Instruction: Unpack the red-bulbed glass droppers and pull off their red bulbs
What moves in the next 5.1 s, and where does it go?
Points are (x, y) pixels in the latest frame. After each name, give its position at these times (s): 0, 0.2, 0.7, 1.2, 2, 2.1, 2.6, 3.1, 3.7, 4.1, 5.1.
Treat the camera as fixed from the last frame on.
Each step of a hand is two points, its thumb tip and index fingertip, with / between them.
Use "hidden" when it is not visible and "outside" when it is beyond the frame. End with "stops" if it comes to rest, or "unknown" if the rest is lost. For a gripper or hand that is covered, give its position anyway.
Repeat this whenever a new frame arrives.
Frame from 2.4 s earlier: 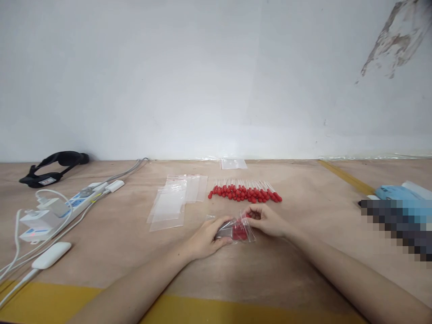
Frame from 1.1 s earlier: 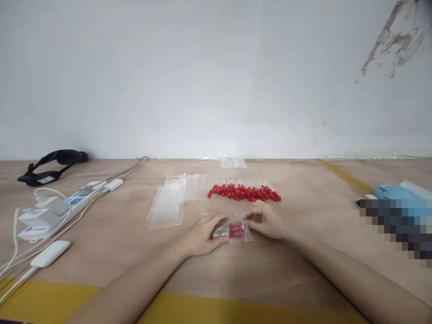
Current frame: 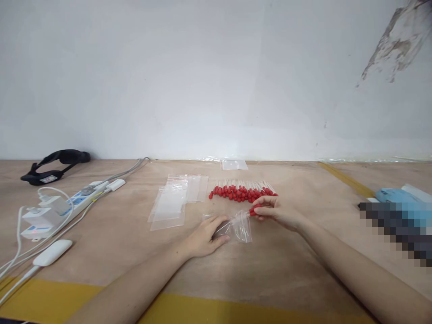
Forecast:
clear zip bag: (231, 229) (230, 228) (231, 228) (228, 228) (219, 228) (219, 228) (228, 229) (217, 235) (171, 205) stops
bunch of red-bulbed glass droppers: (252, 212) (263, 193) (223, 188) (231, 191) stops
red rubber bulb: (211, 195) (211, 195) (211, 195) (211, 195) (211, 193) (210, 193) (204, 191) (204, 191) (204, 191) (204, 191) (226, 216)
clear glass dropper tube: hidden hidden hidden hidden hidden hidden (210, 183) (210, 183) (210, 183) (209, 184) (240, 219)
left hand: (228, 238)/(233, 219) (228, 238)/(232, 217) (228, 245)/(231, 221) (226, 244)/(229, 221) (216, 195)/(217, 188) (215, 195)/(216, 188) (224, 244)/(232, 220) (210, 218)/(205, 220) (175, 194)/(170, 187) (207, 189)/(202, 190) (228, 218)/(225, 216)
right hand: (256, 210)/(256, 207) (269, 187)/(266, 185) (220, 183)/(214, 181) (228, 193)/(229, 191) (250, 258)/(238, 228) (250, 258)/(238, 228) (250, 258)/(240, 234) (250, 249)/(241, 228) (250, 247)/(241, 228) (250, 247)/(240, 227) (246, 223)/(243, 212)

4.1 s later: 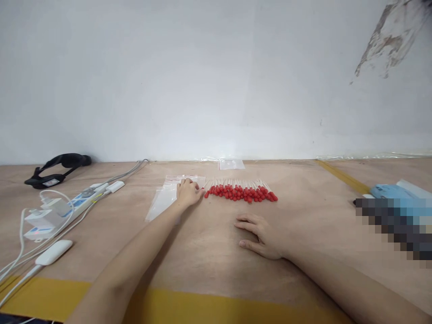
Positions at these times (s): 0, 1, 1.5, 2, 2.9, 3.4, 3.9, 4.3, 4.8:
red rubber bulb: (200, 191) (221, 215) (222, 217) (225, 215) hidden hidden (203, 196) (196, 194) (201, 198)
clear glass dropper tube: (206, 184) (234, 217) (232, 217) (233, 215) (233, 216) (233, 216) (235, 206) (223, 203) (220, 208)
left hand: (204, 189)/(199, 190) (223, 216)/(221, 215) (230, 221)/(230, 213) (231, 218)/(230, 215) (230, 217)/(225, 222) (227, 216)/(222, 221) (204, 198)/(206, 192) (196, 197)/(198, 194) (198, 203)/(201, 198)
right hand: (244, 245)/(235, 225) (241, 222)/(238, 210) (236, 217)/(236, 221) (235, 217)/(234, 221) (237, 218)/(239, 223) (240, 219)/(239, 220) (243, 211)/(238, 208) (226, 208)/(224, 210) (215, 221)/(219, 213)

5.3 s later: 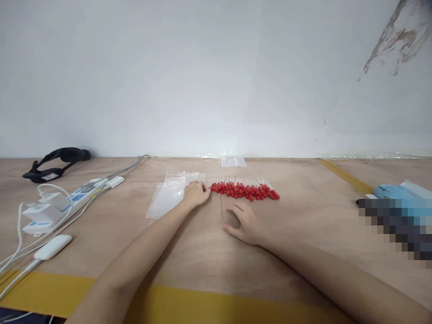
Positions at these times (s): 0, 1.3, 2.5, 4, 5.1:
red rubber bulb: (208, 190) (223, 210) (222, 214) (200, 194) (198, 194)
clear glass dropper tube: (212, 183) (233, 211) (231, 214) (224, 205) (224, 208)
red rubber bulb: hidden (212, 187) (212, 187) (212, 187) (215, 203)
left hand: (209, 189)/(205, 191) (221, 212)/(221, 212) (225, 216)/(225, 215) (206, 195)/(205, 192) (213, 207)/(214, 202)
right hand: (225, 226)/(226, 212) (235, 214)/(233, 210) (235, 216)/(233, 216) (218, 217)/(222, 204) (239, 213)/(238, 193)

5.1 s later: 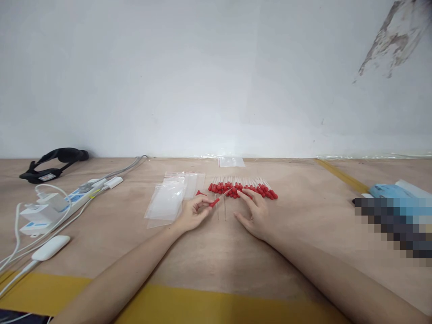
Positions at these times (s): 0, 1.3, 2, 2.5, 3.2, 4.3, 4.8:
red rubber bulb: (214, 203) (224, 218) (223, 220) (201, 195) (194, 195) hidden (194, 195)
clear glass dropper tube: (225, 193) (230, 219) (231, 221) (236, 209) (222, 207) (217, 210) (217, 210)
red rubber bulb: hidden (210, 188) (210, 188) (210, 188) (210, 188) (210, 182) (219, 211)
clear glass dropper tube: hidden hidden hidden hidden hidden (217, 175) (232, 213)
left hand: (212, 207)/(213, 202) (227, 219)/(227, 221) (227, 222)/(227, 223) (201, 197)/(206, 196) (193, 191)/(196, 188) (209, 185)/(208, 186) (214, 213)/(215, 211)
right hand: (238, 212)/(237, 193) (234, 219)/(233, 221) (239, 222)/(230, 220) (245, 210)/(239, 206) (223, 212)/(223, 208) (233, 219)/(229, 202) (235, 216)/(233, 205)

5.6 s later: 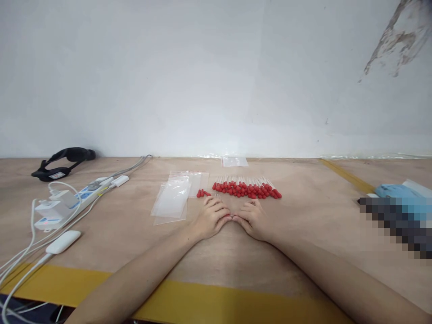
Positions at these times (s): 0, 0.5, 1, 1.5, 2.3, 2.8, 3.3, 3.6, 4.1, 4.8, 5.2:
red rubber bulb: (229, 216) (228, 217) (227, 218) (192, 186) hidden hidden (196, 192) stops
clear glass dropper tube: (234, 216) (234, 216) (234, 218) (239, 203) (224, 205) (219, 208) stops
red rubber bulb: (215, 186) (215, 186) (215, 186) (215, 186) (214, 186) (211, 181) (222, 207) (224, 208) (226, 216) stops
clear glass dropper tube: hidden hidden hidden hidden hidden (214, 173) (234, 210) (234, 210) (232, 216) stops
left hand: (231, 217)/(232, 217) (230, 217)/(231, 218) (227, 217)/(228, 219) (191, 187)/(196, 183) (211, 183)/(208, 185) (209, 181)/(206, 185) (217, 208)/(217, 208) (221, 211)/(222, 207) (226, 216)/(227, 216) stops
right hand: (235, 218)/(234, 221) (237, 219)/(233, 218) (243, 218)/(235, 216) (245, 208)/(239, 204) (220, 215)/(223, 205) (231, 226)/(227, 204) (240, 211)/(240, 196) (236, 213)/(232, 210) (236, 217)/(233, 218) (239, 218)/(235, 219) (235, 218)/(235, 221)

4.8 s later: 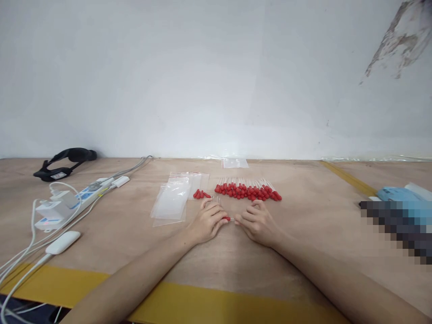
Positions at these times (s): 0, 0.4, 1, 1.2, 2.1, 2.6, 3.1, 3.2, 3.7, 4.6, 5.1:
red rubber bulb: (227, 219) (227, 220) (226, 220) (226, 222) (192, 188) hidden hidden hidden (193, 194) (193, 194) hidden
clear glass dropper tube: (234, 220) (233, 221) (233, 221) (233, 222) (228, 206) (220, 207) stops
red rubber bulb: (217, 189) (217, 189) (217, 189) (217, 189) (217, 189) (217, 188) (212, 185) (214, 195) (225, 211) (225, 216) (195, 188)
clear glass dropper tube: hidden hidden hidden hidden hidden hidden (219, 177) (226, 189) (235, 211) (232, 216) (242, 200)
left hand: (227, 220)/(228, 219) (228, 220)/(229, 220) (226, 221)/(228, 222) (226, 223)/(228, 224) (193, 187)/(194, 183) (218, 191)/(215, 189) (211, 190)/(210, 189) (213, 198)/(213, 196) (221, 214)/(224, 208) (227, 218)/(226, 221) (195, 192)/(200, 188)
right hand: (239, 220)/(235, 221) (235, 221)/(235, 223) (242, 219)/(237, 220) (243, 219)/(237, 220) (232, 207)/(229, 208) (217, 218)/(221, 207) (247, 217)/(245, 206) (252, 214)/(251, 199) (236, 213)/(233, 211) (238, 217)/(234, 217) (249, 204)/(241, 197)

